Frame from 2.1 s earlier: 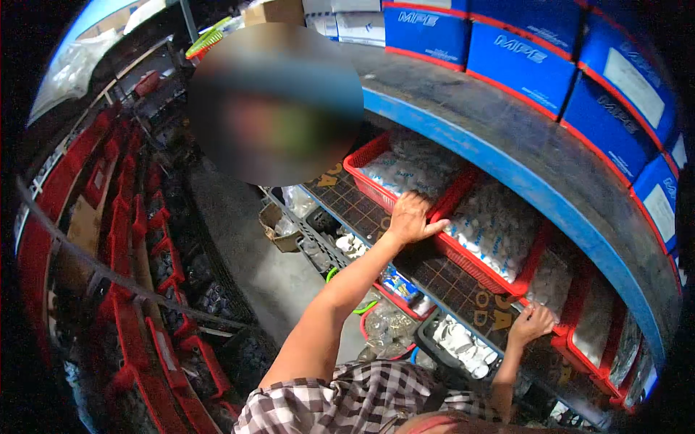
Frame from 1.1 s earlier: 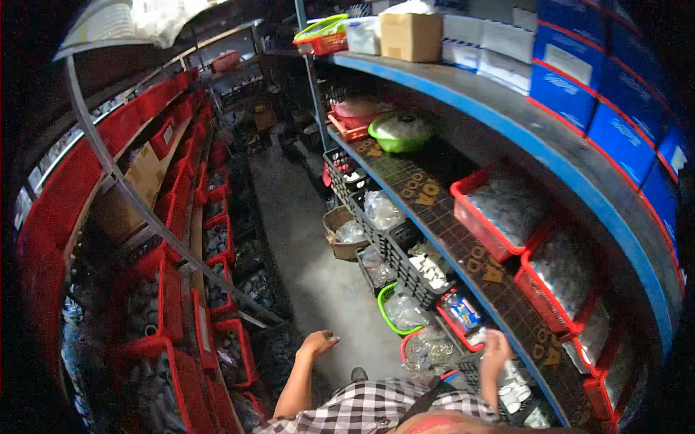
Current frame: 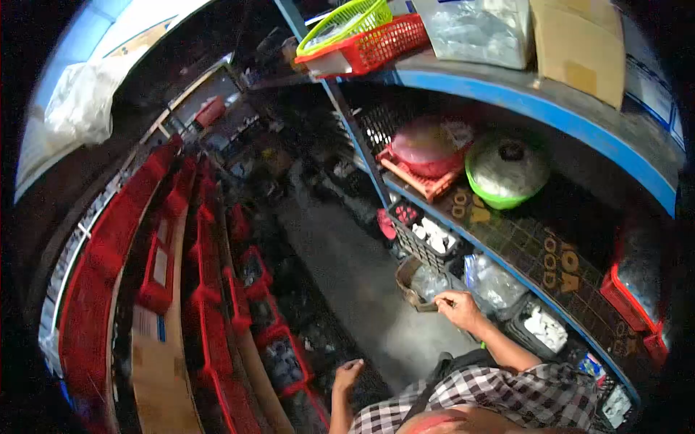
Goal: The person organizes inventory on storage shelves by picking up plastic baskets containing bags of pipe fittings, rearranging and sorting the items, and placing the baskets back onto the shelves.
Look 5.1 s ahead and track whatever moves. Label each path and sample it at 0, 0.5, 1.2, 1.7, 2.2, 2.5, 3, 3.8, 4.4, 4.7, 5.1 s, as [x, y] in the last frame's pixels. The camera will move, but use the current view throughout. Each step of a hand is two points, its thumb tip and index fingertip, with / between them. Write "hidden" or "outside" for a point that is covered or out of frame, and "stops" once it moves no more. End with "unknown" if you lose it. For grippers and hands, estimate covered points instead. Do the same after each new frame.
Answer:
lime green oval basket of fittings: [342, 26] [337, 26] [265, 163] [346, 223] [544, 261] [576, 249] [596, 201] [601, 213] stops
shallow red basket of white parts: [367, 49] [345, 50] [324, 157] [393, 234] [540, 317] [549, 295] [578, 234] [584, 238] stops
left hand: [361, 359]/[361, 359] [295, 48]/[327, 55] [225, 191]/[245, 178] [301, 228]/[322, 224] [536, 216]/[542, 218] [570, 224]/[573, 214] [430, 282]/[434, 283] [428, 314]/[433, 312] [503, 410]/[505, 411] unknown
right hand: [439, 304]/[436, 303] [430, 283]/[428, 282] [410, 157]/[387, 153] [458, 232]/[434, 225] [554, 376]/[562, 345] [524, 338]/[520, 328] [571, 254]/[561, 253] [509, 338]/[511, 341] [495, 418]/[499, 417] outside outside

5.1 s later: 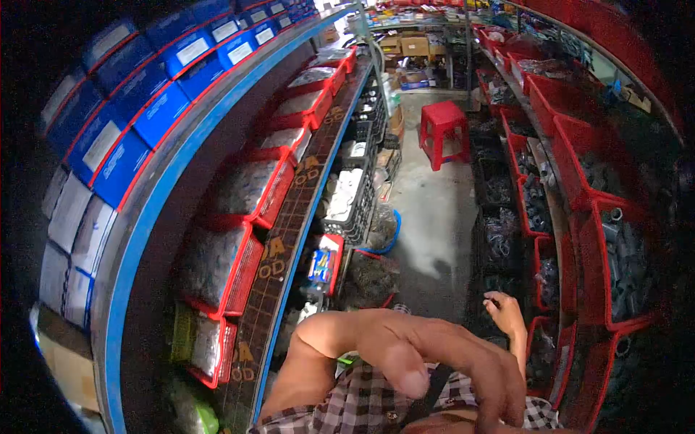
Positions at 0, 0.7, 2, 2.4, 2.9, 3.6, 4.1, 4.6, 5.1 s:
red basket of plain-bagged white fittings: [301, 106] [301, 106] [301, 106] [301, 106] [322, 95] [347, 92] [366, 82] [341, 98] [335, 88]
left hand: [411, 383]/outside [391, 61]/[429, 71] [366, 33]/[381, 36] [315, 98]/[322, 108] [337, 107]/[348, 105] [310, 89]/[305, 94] [335, 88]/[330, 100] [351, 109]/[360, 114] [355, 96]/[365, 97]
right hand: [488, 302]/[488, 294] [455, 178]/[452, 176] [399, 104]/[394, 105] [401, 104]/[398, 105] [384, 99]/[382, 104] [379, 85]/[383, 93] [388, 63]/[386, 65] [319, 85]/[321, 85] [334, 68]/[333, 70]

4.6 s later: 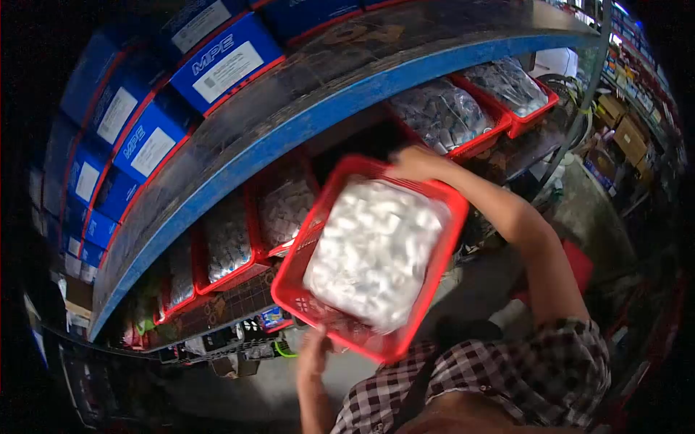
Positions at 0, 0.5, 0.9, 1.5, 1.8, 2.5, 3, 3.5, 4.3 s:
red basket of plain-bagged white fittings: [371, 255] [395, 215] [364, 157] stops
red basket of blue-printed bagged fittings: [445, 117] [445, 117] [447, 119] [453, 128] [477, 137] [482, 194] [519, 186] [514, 180] [487, 150]
left hand: [320, 322]/[335, 330] [396, 271]/[423, 275] [362, 188]/[385, 189] [440, 225]/[450, 227] [508, 209]/[511, 211] [495, 242]/[502, 247] [468, 178]/[457, 179] [470, 200]/[467, 199] [457, 213]/[460, 215]
right hand: [390, 174]/[403, 169] [465, 141]/[466, 139] [480, 146]/[485, 147] [478, 146]/[479, 143] [508, 187]/[501, 176] [484, 129]/[484, 124] [582, 177]/[580, 180] [570, 208]/[564, 212] [522, 179]/[511, 191]

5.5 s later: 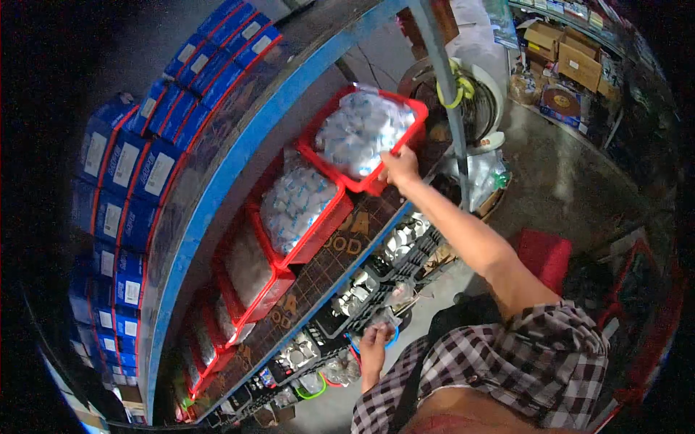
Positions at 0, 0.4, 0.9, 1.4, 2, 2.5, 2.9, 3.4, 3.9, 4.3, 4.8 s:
red basket of blue-printed bagged fittings: [362, 135] [429, 178] [452, 189] [424, 237] [413, 181] [400, 157] [377, 143] [347, 136] stops
left hand: [381, 327]/[385, 325] [359, 177]/[357, 167] [388, 148]/[376, 147] [353, 255]/[355, 262] [424, 239]/[452, 234] [442, 208]/[465, 205] [437, 241]/[440, 235] [412, 300]/[412, 292] [360, 415]/[364, 406] [343, 431]/[347, 424] [239, 414]/[246, 409]
right hand: [383, 153]/[387, 154] [461, 223]/[464, 223] [499, 236]/[500, 231] [511, 209]/[510, 207] [378, 127]/[372, 123] [453, 189]/[454, 178] [403, 167]/[409, 147] [381, 155]/[377, 142] [313, 284]/[310, 279] [312, 282]/[311, 275] [326, 264]/[324, 255]

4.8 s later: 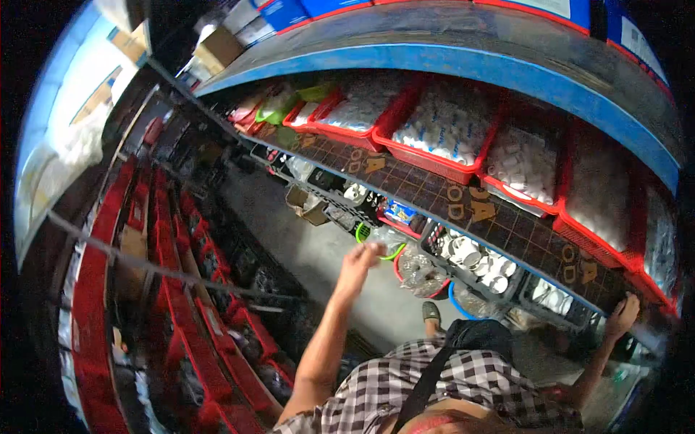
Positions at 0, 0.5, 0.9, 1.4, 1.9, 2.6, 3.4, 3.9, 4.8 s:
red basket of blue-printed bagged fittings: [358, 111] [354, 111] [317, 144] [299, 168] [296, 179] [326, 186] [346, 110] stops
red basket of blue-printed bagged fittings: [443, 128] [443, 128] [443, 128] [443, 128] [443, 128] [443, 128] [443, 128] [435, 120] [397, 252]
left hand: [372, 247]/[381, 247] [345, 124]/[350, 136] [301, 181]/[304, 187] [263, 198]/[266, 203] [253, 202]/[254, 203] [313, 142]/[316, 139] [274, 170]/[281, 167] [277, 196]/[287, 188] [391, 179]/[396, 167]
right hand: [625, 300]/[630, 292] [604, 307]/[606, 303] [458, 206]/[459, 199] [335, 133]/[344, 131] [344, 158]/[349, 160] [315, 239]/[320, 236] [328, 136]/[331, 141] [404, 140]/[408, 146] [352, 319]/[358, 316]

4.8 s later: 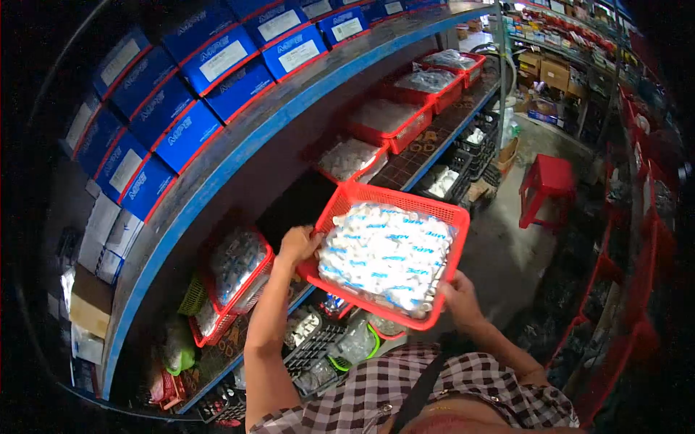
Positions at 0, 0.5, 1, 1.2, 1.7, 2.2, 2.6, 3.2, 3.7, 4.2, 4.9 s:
red basket of blue-printed bagged fittings: [384, 254] [354, 269] [319, 270] [324, 257] [295, 200] [302, 192] stops
small red basket with white handles: [351, 159] [351, 159] [351, 159] [351, 159] [351, 159] [351, 159] [353, 159] [383, 183] [425, 187] [416, 165] [358, 165]
left hand: [323, 237]/[313, 235] [311, 325]/[320, 327] [329, 321]/[355, 331] [352, 297]/[379, 300] [311, 209]/[331, 208] [332, 199]/[345, 195] [365, 161]/[380, 162] [410, 202]/[423, 209] [400, 234]/[400, 245] [388, 156]/[370, 152] [364, 231]/[368, 229]
right hand: [441, 284]/[439, 280] [385, 207]/[388, 204] [312, 209]/[308, 203] [313, 200]/[306, 191] [528, 289]/[526, 288] [516, 249]/[514, 248] [510, 195]/[509, 197] [362, 150]/[358, 151] [443, 142]/[443, 144] [464, 170]/[464, 181] [376, 167]/[373, 180]

